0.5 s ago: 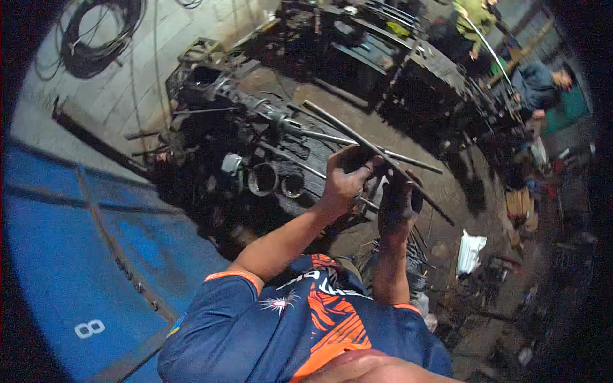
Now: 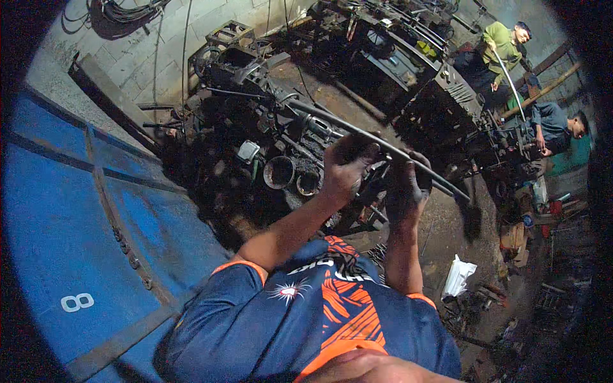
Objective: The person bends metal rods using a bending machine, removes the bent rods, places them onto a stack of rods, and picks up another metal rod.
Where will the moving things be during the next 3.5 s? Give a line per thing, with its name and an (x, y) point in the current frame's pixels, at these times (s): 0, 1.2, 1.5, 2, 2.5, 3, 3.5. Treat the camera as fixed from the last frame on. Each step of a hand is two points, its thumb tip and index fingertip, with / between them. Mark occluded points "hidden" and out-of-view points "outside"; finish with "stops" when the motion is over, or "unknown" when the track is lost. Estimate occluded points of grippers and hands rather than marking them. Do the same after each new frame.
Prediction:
dark metal rod: (386, 146) (363, 143) (377, 134) (385, 117) (369, 109) (316, 105) (300, 135)
left hand: (373, 159)/(373, 146) (341, 153)/(344, 136) (249, 124)/(296, 92) (335, 126)/(347, 95) (336, 103)/(344, 101) (275, 103)/(280, 96) (257, 150)/(245, 130)
right hand: (408, 162)/(407, 153) (396, 151)/(390, 142) (412, 148)/(406, 137) (419, 131)/(417, 120) (372, 115)/(376, 105) (435, 131)/(386, 89) (416, 120)/(361, 90)

